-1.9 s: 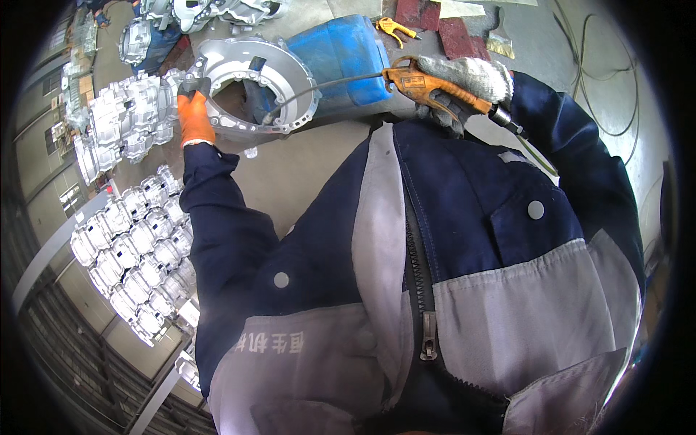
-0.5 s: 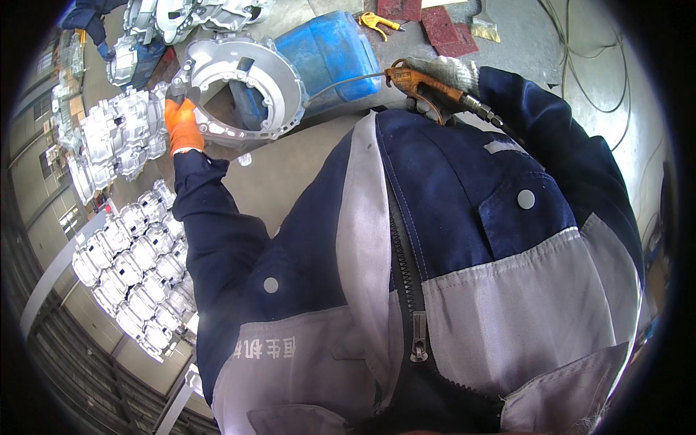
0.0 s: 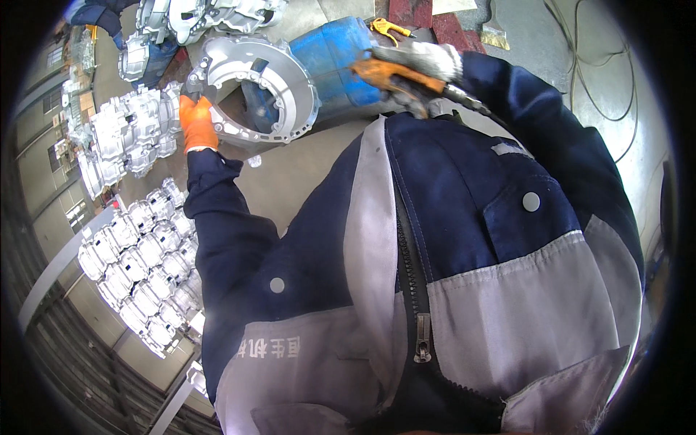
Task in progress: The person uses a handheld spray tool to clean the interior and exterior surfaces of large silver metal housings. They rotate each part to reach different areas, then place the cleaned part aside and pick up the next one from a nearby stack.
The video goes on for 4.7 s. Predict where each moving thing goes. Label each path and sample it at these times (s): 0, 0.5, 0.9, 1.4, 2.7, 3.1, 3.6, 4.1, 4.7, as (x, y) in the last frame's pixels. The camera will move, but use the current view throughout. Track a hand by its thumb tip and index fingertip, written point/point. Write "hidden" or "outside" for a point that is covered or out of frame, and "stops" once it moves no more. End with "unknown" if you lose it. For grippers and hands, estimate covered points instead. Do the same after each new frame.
orange spray gun with long nozzle: (383, 74) (331, 33) (397, 82) (426, 88) (426, 94) (422, 96) (420, 94) (406, 83) (404, 82)
left hand: (210, 91)/(200, 85) (192, 100)/(198, 99) (197, 95)/(198, 97) (211, 92)/(197, 83) (208, 96)/(198, 86) (208, 94)/(199, 90) (209, 97)/(198, 88) (213, 95)/(197, 77) (212, 96)/(195, 77)
right hand: (386, 48)/(368, 75) (344, 17)/(327, 46) (415, 73)/(392, 85) (426, 87)/(412, 81) (420, 67)/(408, 89) (415, 68)/(407, 95) (410, 69)/(398, 89) (400, 60)/(392, 81) (400, 60)/(390, 80)

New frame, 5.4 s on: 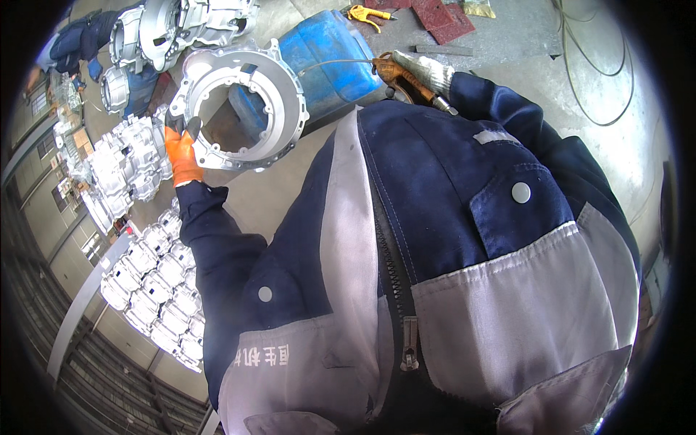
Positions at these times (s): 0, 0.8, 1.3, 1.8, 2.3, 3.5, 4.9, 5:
orange spray gun with long nozzle: (395, 75) (394, 75) (389, 70) (366, 37) (359, 34) (352, 18) (389, 54) (388, 53)
right hand: (392, 51)/(382, 72) (391, 54)/(382, 70) (386, 45)/(377, 68) (363, 15)/(350, 33) (353, 14)/(344, 27) outside/(343, 27) (378, 29)/(374, 51) (377, 33)/(377, 53)

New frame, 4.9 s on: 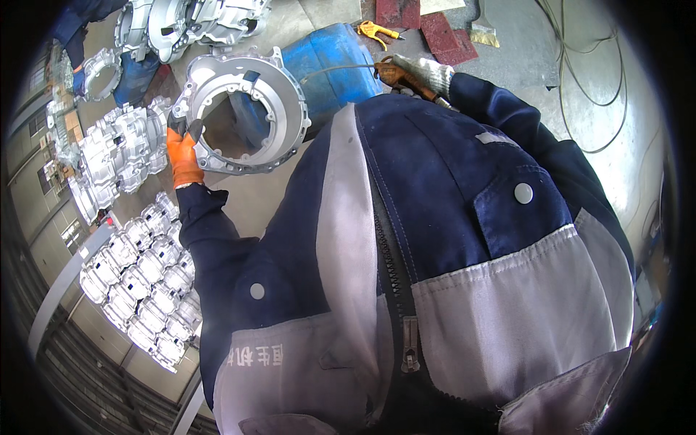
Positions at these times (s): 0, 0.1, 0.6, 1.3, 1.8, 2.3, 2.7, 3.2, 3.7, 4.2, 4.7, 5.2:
orange spray gun with long nozzle: (397, 75) (397, 75) (412, 78) (417, 101) (372, 50) (429, 59) (500, 4) (353, 68) (312, 110) (305, 120) (376, 112) (480, 136)
silver metal housing: (242, 112) (242, 112) (242, 113) (241, 113) (247, 106) (257, 107) (257, 135) (235, 199) (203, 159) (215, 146) (207, 147) (207, 147)
left hand: (199, 124)/(183, 109) (198, 124)/(183, 110) (199, 124)/(183, 111) (198, 120)/(184, 111) (201, 142)/(196, 139) (230, 146)/(225, 136) (240, 150)/(238, 140) (213, 202)/(221, 200) (208, 155)/(205, 159) (226, 141)/(224, 143) (226, 134)/(222, 132) (268, 45)/(251, 32)
right hand: (391, 50)/(383, 71) (389, 54)/(385, 73) (405, 66)/(394, 77) (414, 106)/(400, 94) (377, 23)/(371, 60) (417, 22)/(406, 53) outside (342, 44)/(344, 66) (302, 87)/(310, 103) (301, 99)/(305, 118) (391, 99)/(366, 119) (503, 130)/(466, 130)

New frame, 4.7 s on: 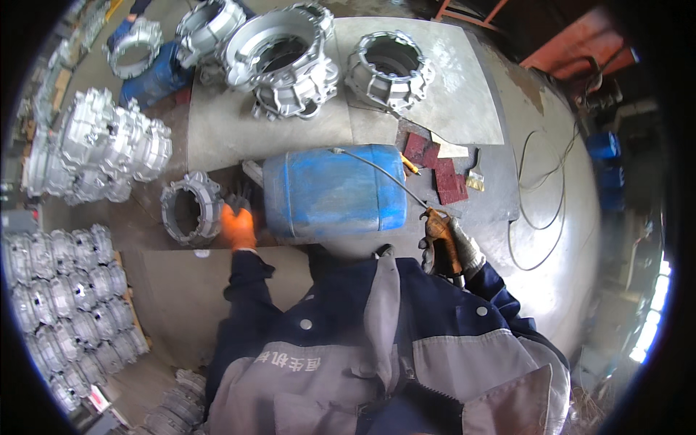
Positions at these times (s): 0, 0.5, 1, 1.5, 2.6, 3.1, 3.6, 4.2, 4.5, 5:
orange spray gun with long nozzle: (439, 227) (496, 250) (505, 273) (500, 282) (525, 212) (525, 203) (520, 188) (459, 169) (429, 175) (443, 160)
silver metal housing: (389, 67) (389, 67) (395, 68) (385, 72) (346, 165) (337, 188) (340, 190) (331, 196) stops
left hand: (242, 202)/(236, 197) (354, 138)/(343, 116) (401, 87)/(392, 67) (392, 94)/(389, 84) (348, 157)/(342, 162) (361, 225)/(351, 220) (365, 222)/(357, 218) (363, 227)/(355, 225) (366, 227)/(356, 226) (369, 228)/(358, 225)
right hand: (456, 219)/(427, 231) (510, 246)/(489, 247) (517, 275)/(497, 265) (510, 287)/(493, 274) (537, 210)/(520, 206) (537, 196)/(515, 194) (535, 176)/(507, 182) (463, 171)/(447, 173) (426, 177)/(417, 180) (454, 164)/(447, 167)

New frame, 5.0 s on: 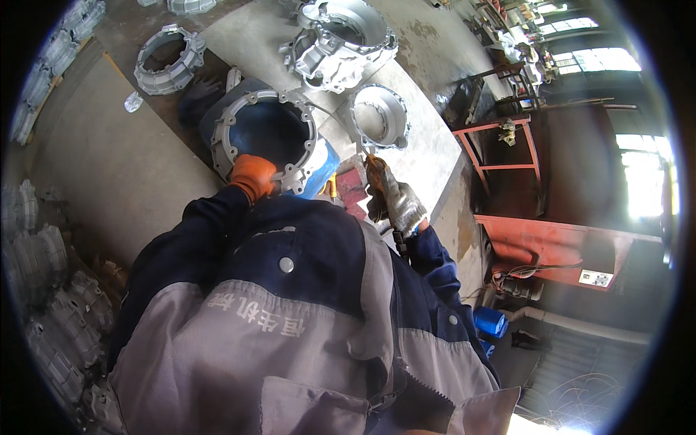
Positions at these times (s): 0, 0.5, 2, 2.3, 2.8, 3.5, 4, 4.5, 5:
orange spray gun with long nozzle: (378, 176) (371, 173) (385, 182) (398, 236) (364, 257) (388, 266) (378, 279) (374, 243) (353, 266)
silver metal housing: (269, 141) (267, 143) (269, 144) (274, 144) (281, 148) (283, 143) (285, 143) (282, 141) (278, 143)
left hand: (273, 185)/(267, 177) (274, 180)/(272, 169) (255, 178)/(257, 166) (267, 177)/(261, 169) (279, 169)/(269, 160) (299, 143)/(291, 130) (286, 151)/(297, 152) (265, 167)/(261, 154) (264, 175)/(263, 138)
right hand: (386, 180)/(374, 188) (377, 175)/(362, 183) (390, 183)/(374, 197) (405, 232)/(384, 240) (380, 260)/(358, 265) (401, 266)/(380, 259) (378, 282)/(366, 274) (389, 238)/(366, 232) (367, 258)/(347, 258)

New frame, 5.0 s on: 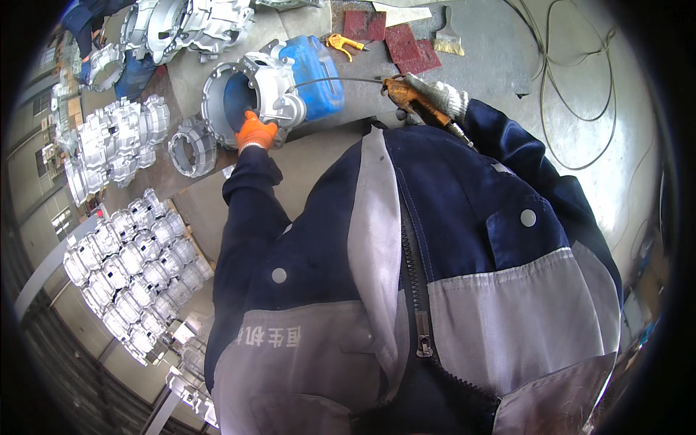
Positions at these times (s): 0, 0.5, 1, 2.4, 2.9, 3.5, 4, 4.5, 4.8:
left hand: (273, 125)/(246, 112) (272, 127)/(246, 112) (273, 95)/(253, 91) (271, 125)/(264, 128) stops
right hand: (407, 76)/(396, 95) (396, 75)/(381, 90) (410, 72)/(403, 87) (409, 70)/(395, 89) (407, 73)/(392, 88) (411, 72)/(397, 88) (404, 72)/(391, 87) (406, 73)/(391, 84) (415, 70)/(398, 83)

